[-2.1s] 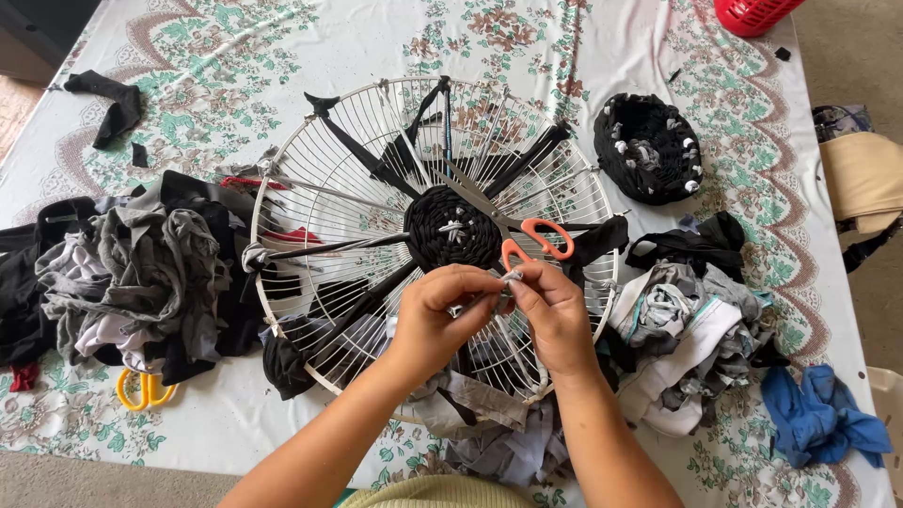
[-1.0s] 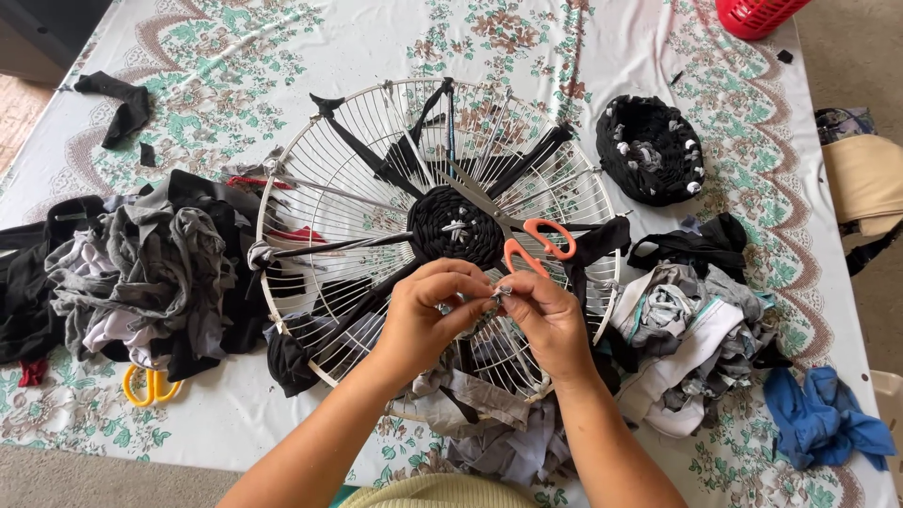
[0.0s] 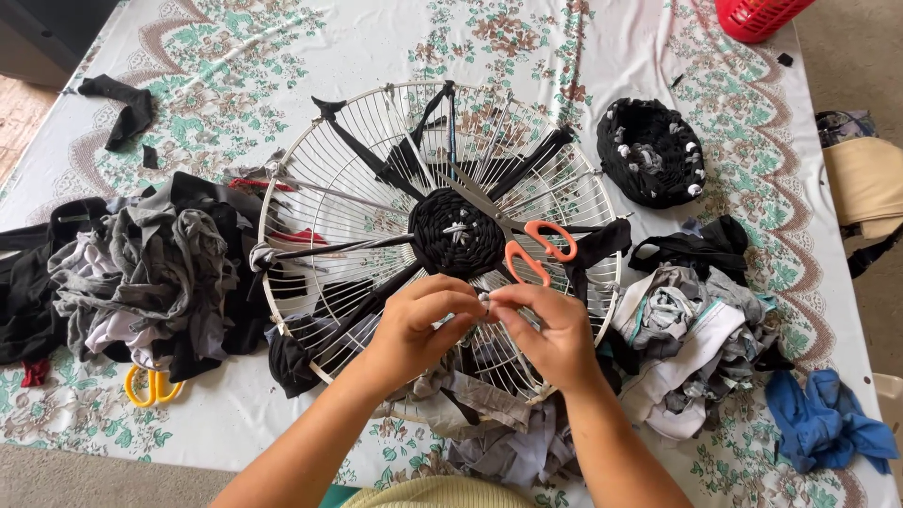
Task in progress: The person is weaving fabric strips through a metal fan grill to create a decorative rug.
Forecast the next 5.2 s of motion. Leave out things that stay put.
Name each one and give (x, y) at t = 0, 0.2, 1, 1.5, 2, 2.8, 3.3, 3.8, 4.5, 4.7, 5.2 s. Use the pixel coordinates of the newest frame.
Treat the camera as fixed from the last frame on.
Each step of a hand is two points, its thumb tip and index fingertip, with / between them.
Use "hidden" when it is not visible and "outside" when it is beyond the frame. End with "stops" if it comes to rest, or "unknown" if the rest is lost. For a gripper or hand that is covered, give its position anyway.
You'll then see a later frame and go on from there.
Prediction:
light gray fabric strip: (473, 353) (465, 359) (469, 345) (489, 320) (472, 316) (482, 359) (524, 326) (499, 282) (524, 317) (523, 317) (501, 314)
left hand: (478, 309)/(483, 312) (475, 317)/(482, 321) (471, 323)/(466, 333) (492, 327)/(479, 319) (435, 300)/(432, 304) (484, 322)/(485, 320) (498, 337)/(490, 333) (420, 278)/(432, 223) (528, 316)/(531, 304) (507, 320)/(504, 319) (492, 338)/(489, 332)
right hand: (497, 309)/(488, 298) (491, 324)/(485, 313) (510, 318)/(509, 312) (529, 295)/(528, 293) (684, 256)/(689, 250) (493, 342)/(490, 313) (585, 283)/(574, 287) (628, 274)/(615, 285) (567, 317)/(563, 331) (614, 305)/(590, 321) (511, 341)/(510, 319)

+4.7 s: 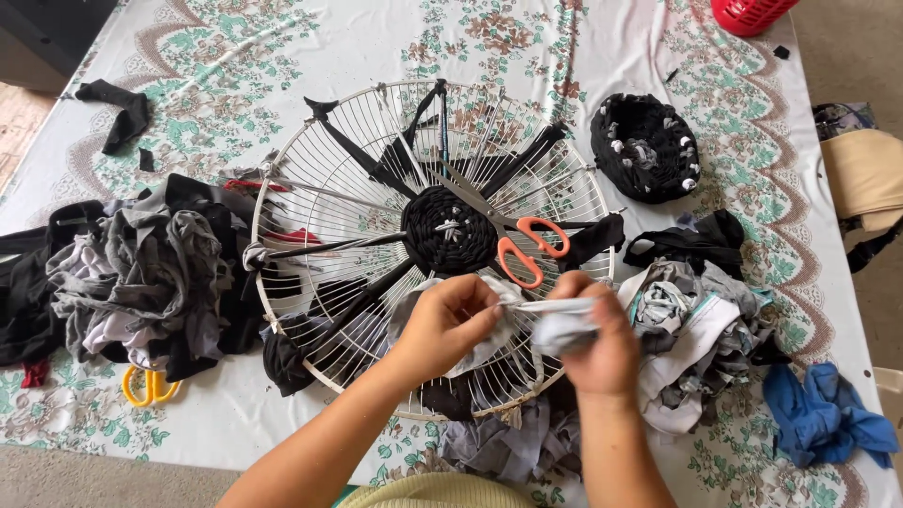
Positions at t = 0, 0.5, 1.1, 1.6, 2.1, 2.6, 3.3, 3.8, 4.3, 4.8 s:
light gray fabric strip: (515, 313) (493, 310) (490, 318) (475, 303) (480, 312) (467, 305) (501, 326) (517, 311) (496, 333) (479, 320)
left hand: (499, 316)/(497, 315) (484, 334)/(481, 329) (487, 320)/(484, 321) (498, 332)/(492, 329) (504, 343)/(497, 337) (497, 344)/(505, 340) (425, 286)/(421, 295) (409, 270)/(412, 278) (454, 304)/(449, 304) (472, 319)/(466, 320)
right hand: (605, 300)/(582, 316) (504, 337)/(502, 315) (521, 350)/(518, 355) (504, 343)/(498, 348) (519, 360)/(518, 370) (503, 360)/(508, 366) (652, 369)/(668, 366) (690, 341)/(676, 355) (540, 337)/(542, 342) (476, 329)/(482, 323)

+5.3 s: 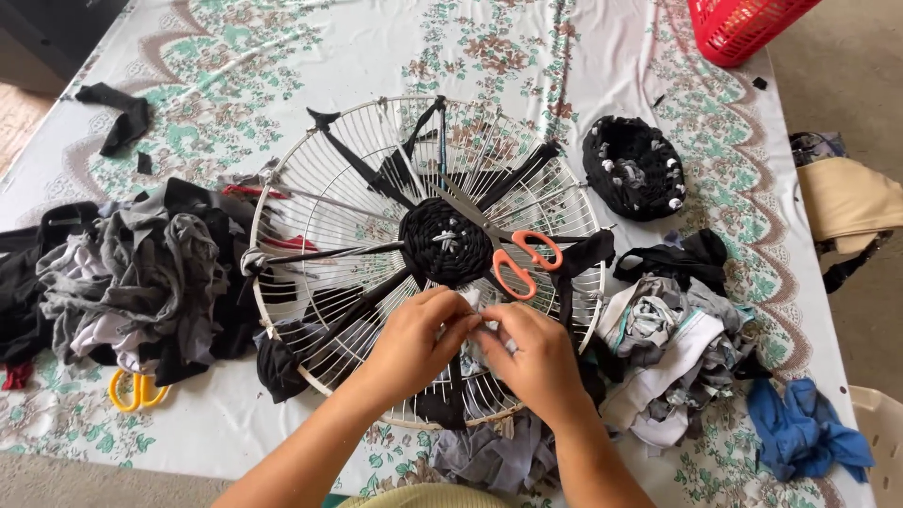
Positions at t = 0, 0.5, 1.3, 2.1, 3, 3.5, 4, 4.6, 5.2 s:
light gray fabric strip: (476, 325) (480, 324) (489, 333) (488, 337) (487, 340) (484, 338) (480, 336) (495, 339) (488, 325)
left hand: (472, 322)/(463, 323) (478, 334)/(474, 326) (480, 357)/(476, 342) (473, 341)/(476, 356) (475, 350)/(475, 354) (494, 367)/(470, 342) (469, 345)/(464, 354) (440, 313)/(439, 323) (463, 331)/(454, 339)
right hand: (479, 339)/(484, 312) (490, 347)/(495, 354) (493, 363)/(496, 356) (487, 361)/(494, 360) (503, 371)/(501, 386) (481, 365)/(491, 345) (496, 360)/(496, 344) (564, 346)/(554, 336) (472, 344)/(483, 300)

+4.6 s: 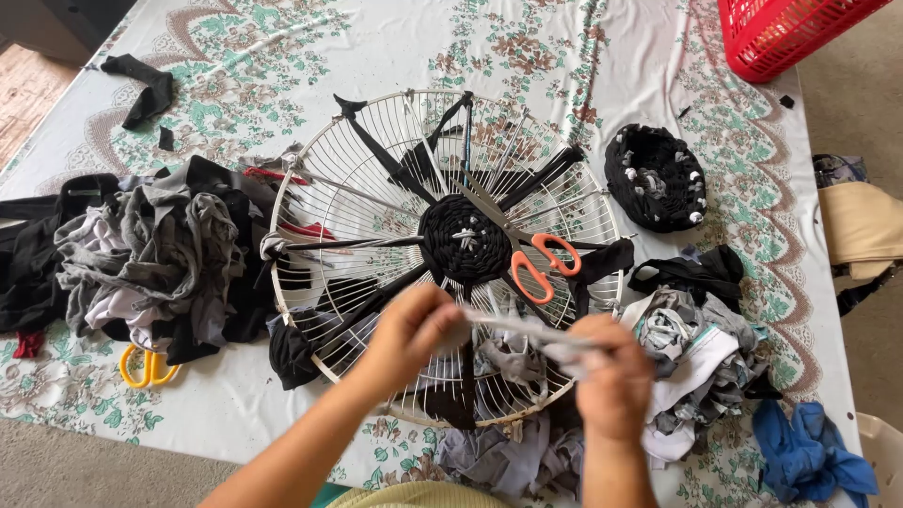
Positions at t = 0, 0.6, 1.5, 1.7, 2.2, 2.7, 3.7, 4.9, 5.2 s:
light gray fabric strip: (515, 341) (510, 328) (495, 344) (502, 340) (494, 321) (530, 334) (493, 351) (516, 333) (514, 341)
left hand: (459, 311)/(457, 321) (485, 332)/(475, 339) (492, 346)/(489, 344) (472, 330)/(471, 331) (471, 313)/(471, 312) (390, 247)/(396, 255) (466, 307)/(459, 307) (473, 319)/(495, 259) (454, 279)/(462, 270)
right hand: (586, 355)/(577, 344) (492, 345)/(507, 302) (506, 357)/(505, 350) (541, 361)/(535, 355) (482, 362)/(491, 310) (676, 372)/(673, 345) (535, 327)/(535, 311) (579, 300)/(587, 319) (578, 307)/(595, 339)

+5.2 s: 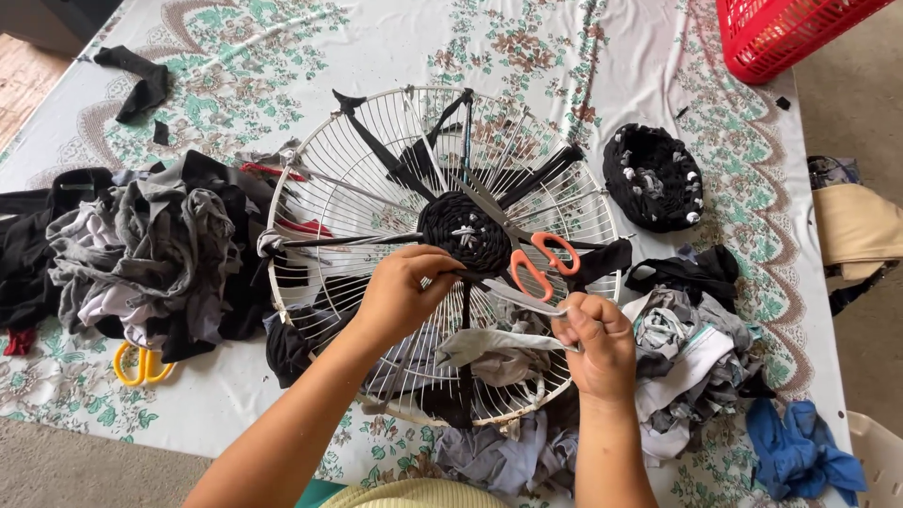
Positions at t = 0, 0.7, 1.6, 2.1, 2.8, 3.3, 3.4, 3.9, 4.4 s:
light gray fabric strip: (511, 341) (517, 351) (488, 344) (476, 341) (476, 340) (478, 340) (470, 343) stops
left hand: (452, 279)/(460, 271) (512, 339)/(509, 329) (459, 302)/(453, 297) (463, 304)/(462, 298) (468, 314)/(472, 310) (470, 320)/(479, 311) (470, 317)/(476, 313) (472, 316)/(467, 316) (467, 323)/(463, 319)
right hand: (575, 308)/(591, 340) (516, 346)/(537, 359) (505, 344)/(503, 343) (479, 319)/(475, 324) (478, 325)/(480, 325) (480, 331)/(481, 334) (476, 333)/(478, 328) (478, 325)/(472, 322) (474, 323)/(472, 312)

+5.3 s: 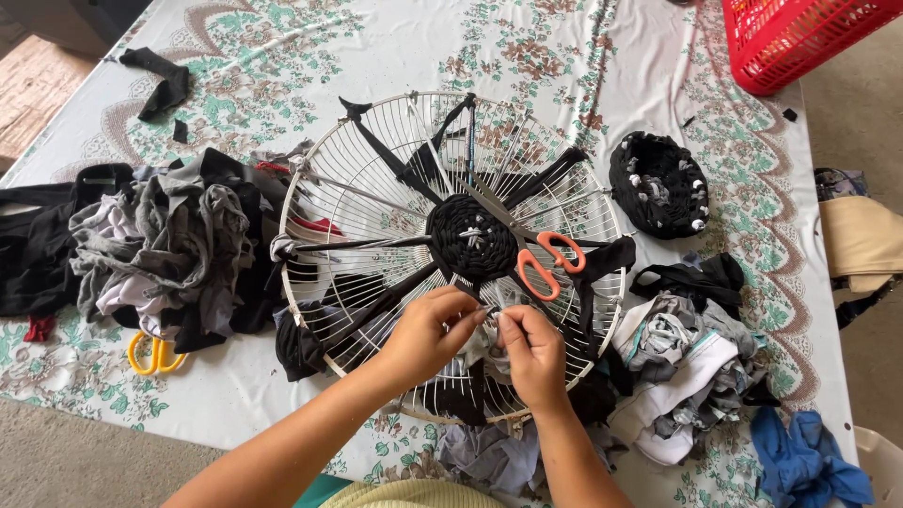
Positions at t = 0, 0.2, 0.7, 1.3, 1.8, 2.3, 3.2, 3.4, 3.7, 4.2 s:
light gray fabric strip: (488, 343) (488, 345) (490, 348) (488, 338) (528, 287) (528, 312) (476, 377) (486, 374) (476, 359) (498, 370)
orange-handled scissors: (532, 241) (532, 241) (532, 241) (532, 241) (532, 241) (532, 241) (532, 241) (532, 241) (532, 241) (525, 277)
left hand: (480, 317)/(476, 321) (467, 309)/(465, 311) (462, 305)/(458, 300) (465, 287)/(475, 274) (505, 309)/(530, 241) (526, 339)/(550, 257) (464, 372)/(463, 358) (461, 373)/(462, 362) (453, 368)/(459, 361) (460, 358)/(471, 355)
right hand: (502, 317)/(493, 329) (507, 310)/(496, 325) (521, 314)/(532, 345) (519, 373)/(518, 341) (530, 314)/(546, 243) (532, 318)/(534, 277) (494, 388)/(475, 362) (506, 368)/(479, 347) (516, 357)/(501, 355) (515, 313)/(519, 280)

